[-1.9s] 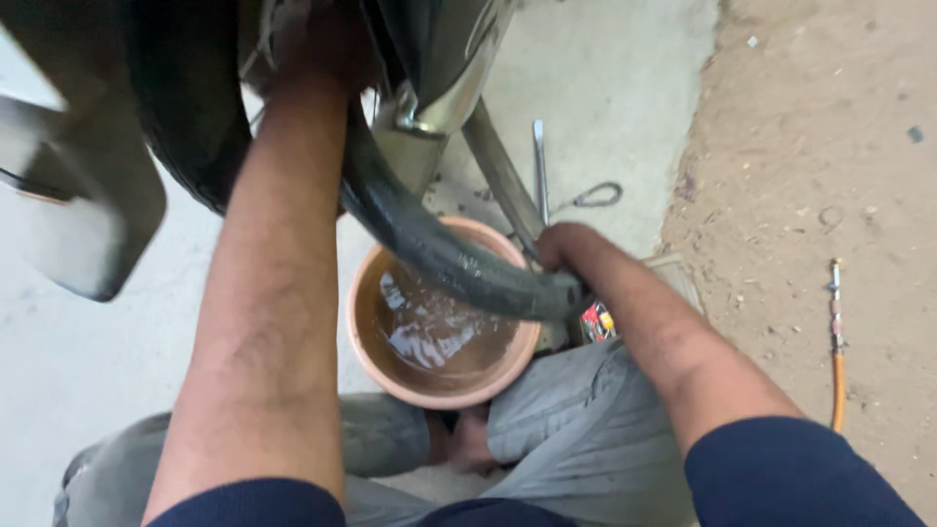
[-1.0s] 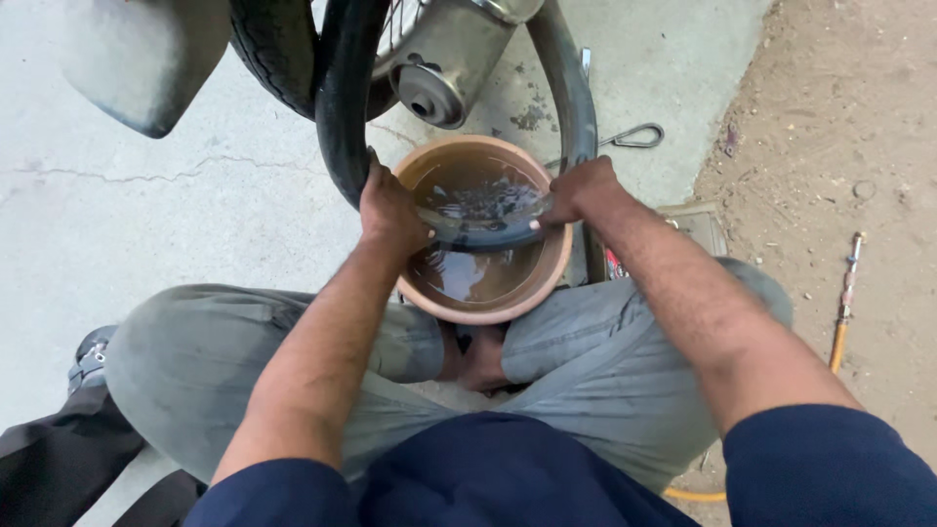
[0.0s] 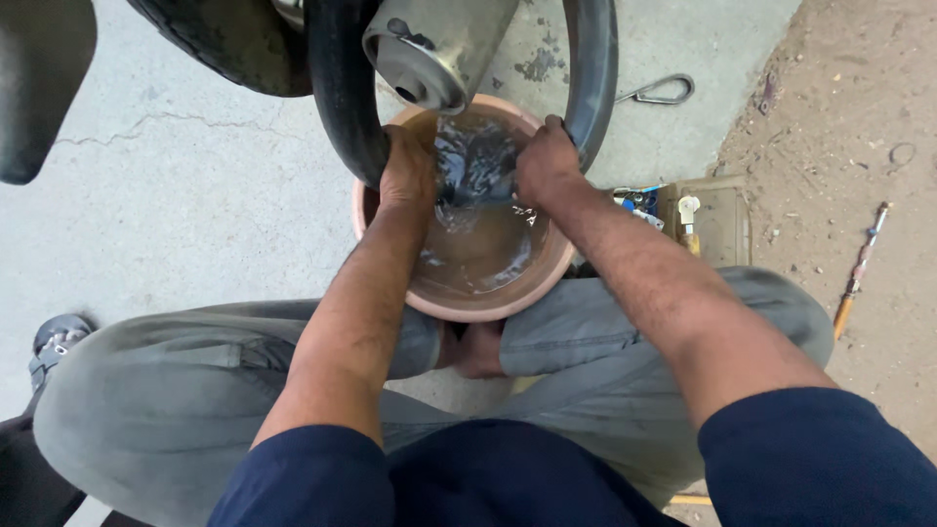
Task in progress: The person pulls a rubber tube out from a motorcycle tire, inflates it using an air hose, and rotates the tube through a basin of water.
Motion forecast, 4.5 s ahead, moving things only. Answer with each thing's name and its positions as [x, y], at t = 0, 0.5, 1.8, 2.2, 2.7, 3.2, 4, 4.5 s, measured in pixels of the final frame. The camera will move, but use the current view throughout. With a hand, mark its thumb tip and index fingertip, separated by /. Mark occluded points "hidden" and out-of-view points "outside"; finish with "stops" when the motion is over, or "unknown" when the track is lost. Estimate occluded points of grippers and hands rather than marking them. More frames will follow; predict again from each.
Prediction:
black rubber inner tube: [476, 187] [473, 186] [473, 198] [474, 216] [471, 222] [457, 225] [490, 157] [473, 240]
left hand: [420, 169]/[407, 150] [428, 175]/[412, 155] [425, 173]/[411, 152] [419, 191]/[412, 147] [388, 163]/[317, 88] [376, 143]/outside outside [405, 224]/[369, 145]
right hand: [527, 189]/[540, 172] [520, 171]/[528, 163] [528, 191]/[536, 160] [525, 200]/[539, 167] [523, 126]/[535, 108] [539, 23]/outside [592, 186]/[591, 166] [535, 190]/[559, 174]

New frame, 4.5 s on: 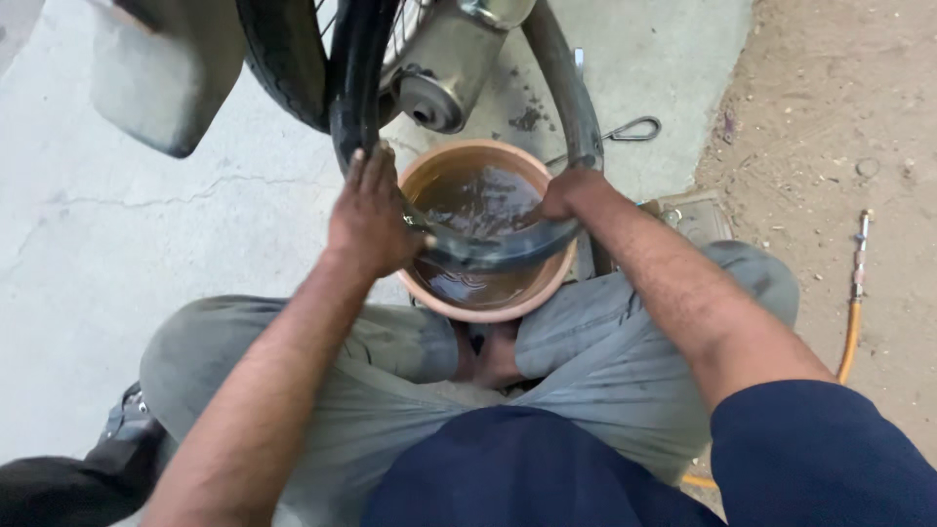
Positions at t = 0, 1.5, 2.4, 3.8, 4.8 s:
black rubber inner tube: [483, 252] [488, 218] [488, 212] [465, 256] [468, 192]
left hand: [423, 228]/[394, 168] [448, 195]/[436, 178] [455, 200]/[440, 180] [394, 181]/[338, 97] outside
right hand: [535, 212]/[555, 200] [529, 207]/[535, 201] [525, 209]/[532, 202] [519, 250]/[526, 227] [568, 170]/[559, 155]

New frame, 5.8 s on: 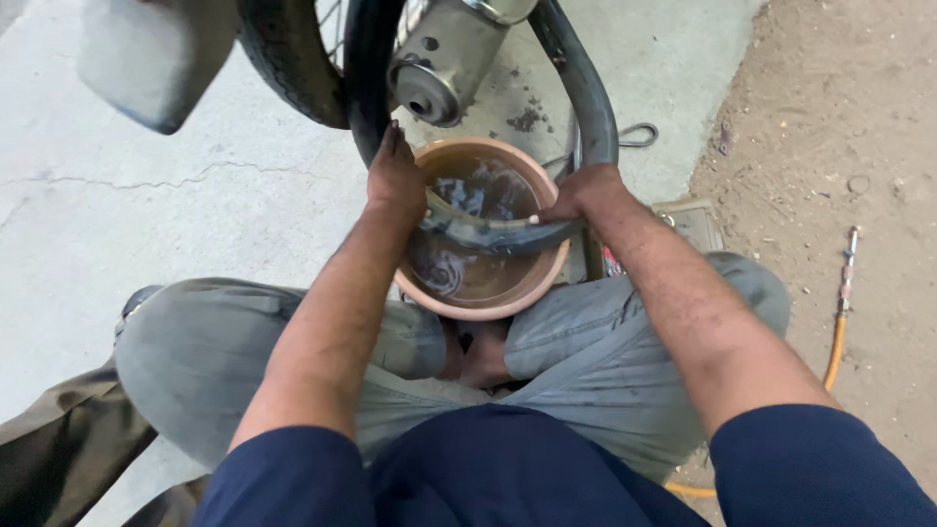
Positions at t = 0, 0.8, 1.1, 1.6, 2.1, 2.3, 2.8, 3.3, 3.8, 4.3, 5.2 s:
black rubber inner tube: [488, 234] [483, 225] [484, 220] [484, 218] [483, 219] [484, 218] [482, 236] [490, 232] [506, 220] stops
left hand: [421, 184]/[407, 156] [437, 190]/[430, 186] [446, 192]/[438, 186] [454, 192]/[447, 183] [453, 193]/[443, 180] [450, 194]/[442, 182] [431, 198]/[426, 181] [463, 253]/[448, 217] [498, 239]/[480, 219] [491, 243]/[480, 216] [489, 250]/[475, 218]
right hand: [536, 224]/[567, 201] [520, 226]/[536, 214] [521, 217]/[531, 214] [520, 212]/[524, 212] [519, 217]/[526, 213] [522, 220]/[527, 214] [540, 257]/[538, 217] [554, 228]/[547, 196] [554, 227]/[543, 197] [553, 233]/[541, 197] [549, 238]/[538, 204]

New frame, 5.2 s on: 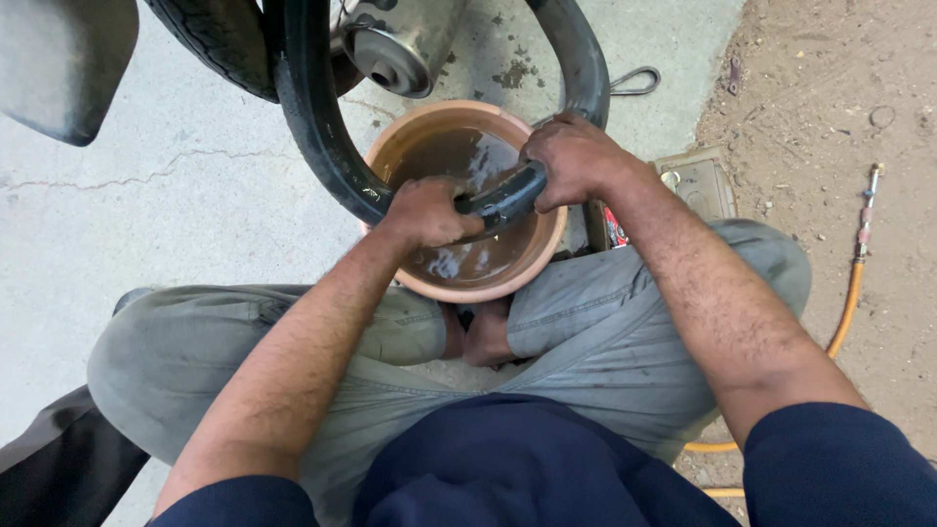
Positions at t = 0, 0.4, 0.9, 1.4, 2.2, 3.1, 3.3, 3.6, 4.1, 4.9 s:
black rubber inner tube: [498, 201] [495, 203] [445, 236] [431, 214] [385, 214] [461, 170] [456, 171] [456, 169] [461, 181] [461, 178]
left hand: [482, 228]/[466, 193] [477, 230]/[470, 193] [393, 203]/[382, 169] [340, 108]/outside [340, 172]/[299, 163] [405, 157]/[376, 134] [408, 169]/[382, 143] [407, 162]/[392, 150] [421, 167]/[403, 157] [424, 168]/[406, 155]
right hand: [546, 210]/[532, 172] [545, 213]/[528, 170] [511, 232]/[494, 198] [502, 235]/[480, 192] [406, 177]/[400, 159] [518, 165]/[536, 132] [510, 176]/[524, 143] [506, 167]/[513, 143] [497, 156]/[502, 148] [498, 156]/[502, 143]

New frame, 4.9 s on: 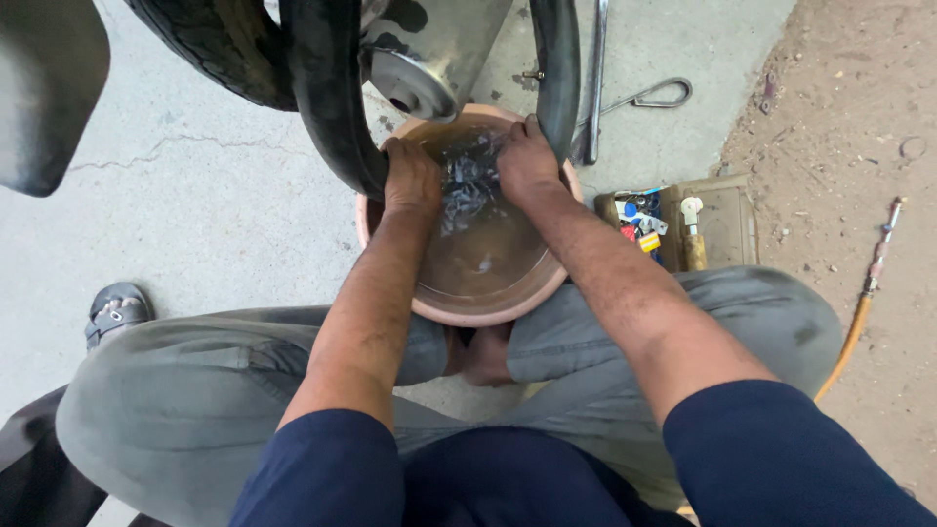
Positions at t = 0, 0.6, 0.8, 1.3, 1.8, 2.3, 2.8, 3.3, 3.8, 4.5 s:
black rubber inner tube: [468, 186] [466, 189] [464, 195] [459, 222] [447, 249] [467, 239] [484, 197] [489, 232] [479, 207] [474, 185]
left hand: [430, 174]/[412, 158] [420, 176]/[405, 162] [419, 182]/[403, 166] [389, 207]/[388, 158] [355, 182]/[269, 59] [382, 71]/outside outside [448, 247]/[410, 193] [420, 193]/[398, 170] [428, 185]/[412, 168]
right hand: [509, 165]/[514, 150] [511, 169]/[514, 153] [514, 172]/[519, 155] [535, 194]/[530, 169] [520, 85]/[523, 35] [554, 94]/[536, 37] [590, 184]/[586, 170] [532, 182]/[549, 169] [534, 205]/[539, 167] [521, 168]/[521, 151]

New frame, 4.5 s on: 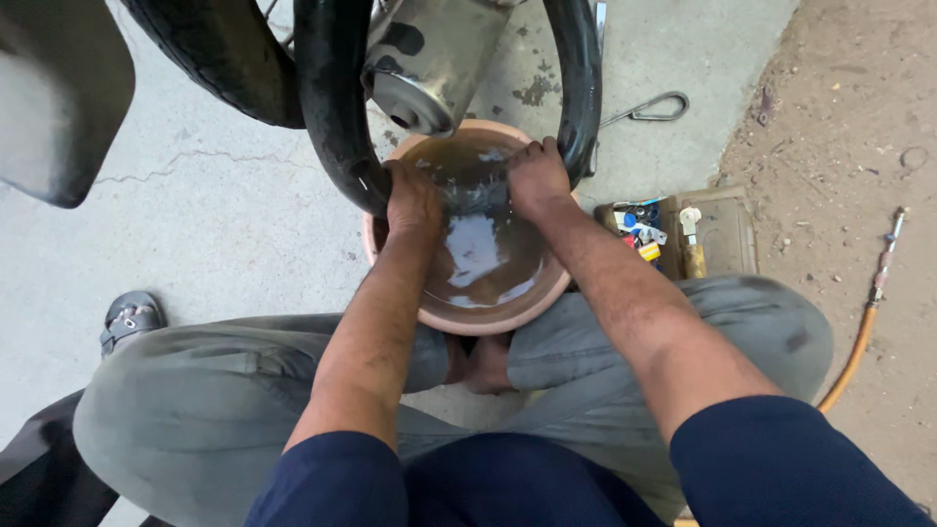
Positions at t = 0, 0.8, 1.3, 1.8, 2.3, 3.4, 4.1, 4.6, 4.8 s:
black rubber inner tube: [474, 198] [475, 205] [481, 195] [485, 222] [501, 236] [500, 216] [482, 231] [481, 201] [480, 191]
left hand: [430, 198]/[414, 182] [437, 198]/[419, 179] [443, 194]/[430, 179] [420, 203]/[399, 150] [392, 190]/[325, 125] outside [437, 235]/[413, 190] [437, 198]/[423, 181] [437, 194]/[423, 175]
right hand: [521, 181]/[520, 165] [514, 179]/[515, 169] [523, 180]/[523, 168] [521, 194]/[530, 169] [521, 136]/[524, 117] [538, 180]/[541, 151] [530, 197]/[556, 174] [527, 193]/[538, 176] [528, 178]/[533, 169]

